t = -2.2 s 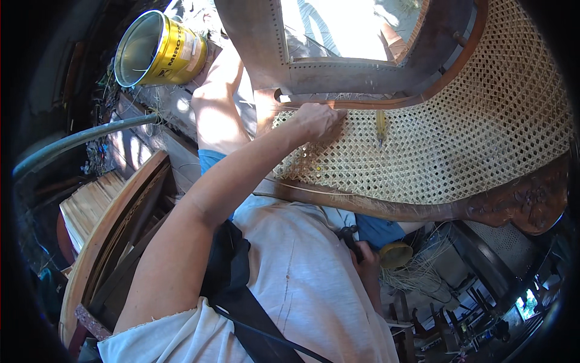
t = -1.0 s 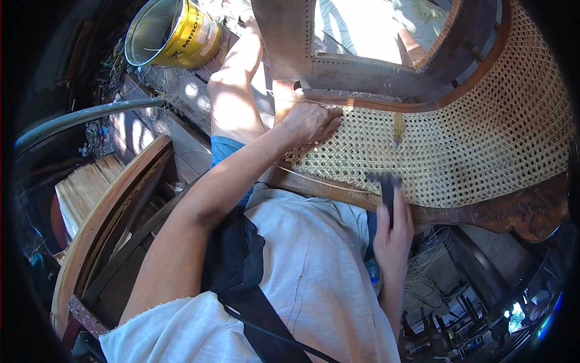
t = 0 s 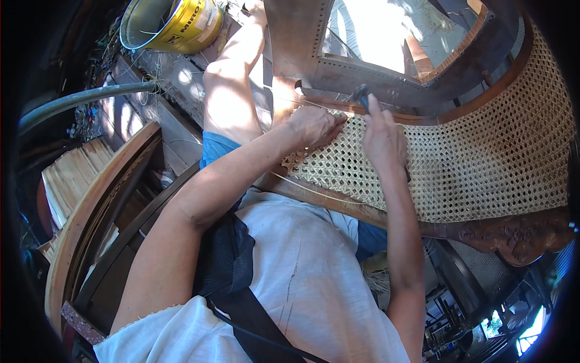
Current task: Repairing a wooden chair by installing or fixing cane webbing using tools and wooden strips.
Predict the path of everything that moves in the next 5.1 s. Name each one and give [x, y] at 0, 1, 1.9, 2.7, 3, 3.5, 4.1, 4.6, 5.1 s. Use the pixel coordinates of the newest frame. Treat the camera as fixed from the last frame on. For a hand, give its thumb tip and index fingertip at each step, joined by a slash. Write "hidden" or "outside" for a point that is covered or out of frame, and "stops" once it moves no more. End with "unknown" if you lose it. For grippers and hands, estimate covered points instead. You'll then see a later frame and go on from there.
small black hammer: [365, 103] [364, 111] [379, 174] [348, 236] stops
left hand: [341, 127]/[333, 123] [328, 144]/[323, 134] [296, 98]/[318, 117] [336, 113]/[383, 165] [336, 116]/[378, 167] [346, 135]/[352, 155] [345, 182]/[353, 164] [324, 120]/[330, 115] [323, 106]/[322, 102]
right hand: [369, 121]/[374, 101] [369, 124]/[373, 105] [373, 196]/[374, 189] [363, 190]/[361, 179] [360, 181]/[356, 172] [361, 166]/[356, 160] [357, 172]/[360, 156] [340, 114]/[338, 112] [333, 105]/[335, 107]

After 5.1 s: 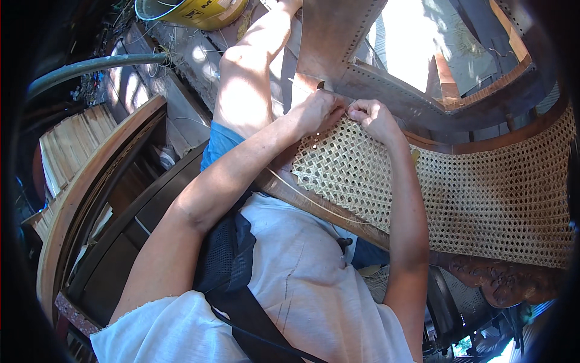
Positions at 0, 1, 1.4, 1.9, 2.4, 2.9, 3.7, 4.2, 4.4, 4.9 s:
small black hammer: [343, 245] [343, 245] [343, 245] [343, 245] [343, 245] [343, 245] [371, 205] [366, 122] [379, 112] [361, 258]
left hand: [342, 112]/[341, 108] [345, 121]/[336, 118] [340, 112]/[329, 105] [346, 108]/[337, 108] [344, 112]/[334, 104] [345, 116]/[337, 104] [335, 111]/[324, 96] [337, 112]/[330, 100] [337, 112]/[328, 101] [336, 79]/[351, 112]
right hand: [352, 113]/[354, 115] [351, 114]/[347, 111] [348, 114]/[348, 110] [351, 111]/[351, 108] [355, 114]/[354, 112] [355, 114]/[354, 109] [365, 231]/[379, 210] [374, 139]/[380, 117] [379, 140]/[387, 116] [359, 268]/[357, 271]

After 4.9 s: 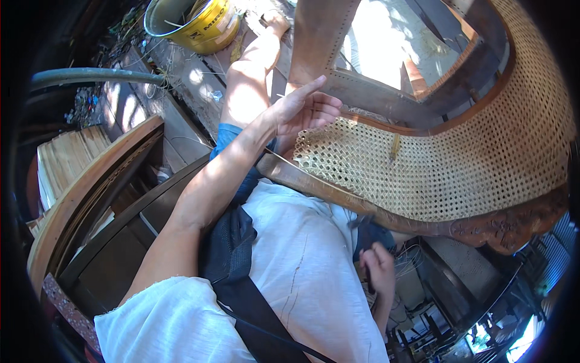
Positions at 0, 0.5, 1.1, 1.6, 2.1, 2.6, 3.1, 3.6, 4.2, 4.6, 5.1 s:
small black hammer: [364, 240] [353, 238] stops
left hand: [322, 79]/[336, 106] [361, 110]/[396, 161] [367, 153]/[366, 169] [362, 137]/[367, 144] [367, 178]/[383, 159] [359, 150]/[361, 142] [315, 112]/[315, 109] [321, 106]/[314, 103] [315, 114]/[312, 112] [319, 114]/[315, 112] [318, 111]/[316, 109]
right hand: [365, 247]/[363, 253] [370, 220]/[372, 216] [369, 176]/[367, 174] [386, 163]/[383, 161] [377, 165]/[385, 151] [368, 147]/[366, 142] [334, 112]/[333, 113] [331, 112]/[330, 111] [331, 111]/[330, 113] [333, 113]/[333, 110] [340, 268]/[347, 262]

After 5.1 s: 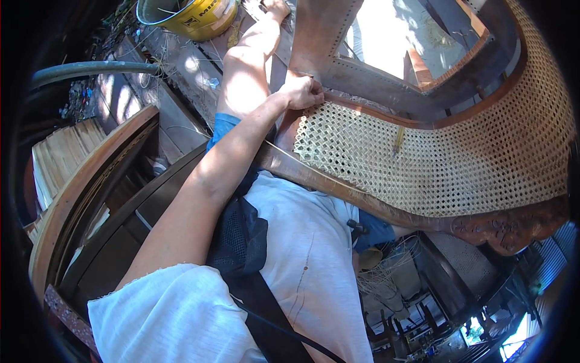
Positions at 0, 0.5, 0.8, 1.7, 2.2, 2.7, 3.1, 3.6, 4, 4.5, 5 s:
small black hammer: [355, 231] [378, 221] [351, 107] [366, 216] [350, 227] stops
left hand: [320, 100]/[318, 98] [320, 101]/[318, 101] [322, 101]/[319, 102] [308, 63]/[315, 74] [359, 100]/[400, 137] [373, 129]/[393, 134] [367, 168]/[383, 148] [345, 148]/[349, 141] [311, 97]/[311, 92] [297, 105]/[296, 104] [319, 98]/[315, 97]
right hand: [339, 261]/[347, 254] [369, 230]/[382, 209] [357, 125]/[361, 107] [368, 226]/[362, 237] [367, 230]/[369, 232] [371, 155]/[370, 155] [378, 153]/[385, 147] [352, 144]/[348, 140] [334, 104]/[334, 107] [329, 104]/[330, 108] [327, 101]/[328, 103]

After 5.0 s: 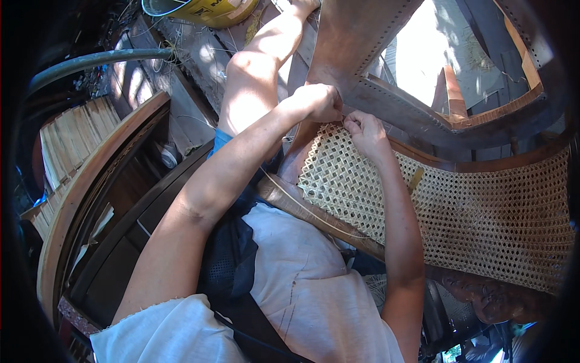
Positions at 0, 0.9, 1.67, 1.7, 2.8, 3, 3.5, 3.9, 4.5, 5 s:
small black hammer: [347, 256] [347, 256] [382, 159] [378, 149] [377, 115] [377, 124] [389, 152] [389, 182] [347, 258] [349, 254]
right hand: [347, 121]/[348, 122] [369, 255]/[371, 250] [381, 196]/[393, 175] [377, 177]/[388, 156] [380, 136]/[380, 124] [381, 144]/[383, 128] [387, 171]/[392, 152] [387, 206]/[394, 186] [345, 282]/[345, 277] [361, 156]/[360, 149]

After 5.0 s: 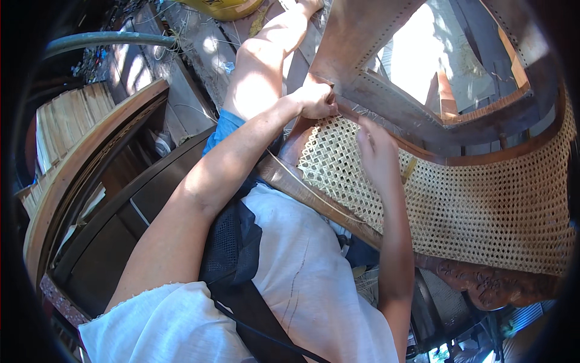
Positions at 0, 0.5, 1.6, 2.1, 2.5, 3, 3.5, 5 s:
small black hammer: [343, 242] [343, 242] [343, 242] [343, 242] hidden hidden hidden [357, 125]
left hand: [333, 109]/[323, 108] [337, 108]/[328, 108] [338, 111]/[334, 108] [339, 109]/[336, 106] [337, 110]/[332, 106] [335, 118]/[326, 108] stops
right hand: [358, 142]/[356, 136] [349, 115]/[345, 114] [347, 107]/[345, 108] [345, 111]/[346, 111] [344, 111]/[346, 109] [346, 113]/[344, 111] [354, 120]/[355, 110] [368, 145]/[376, 127]

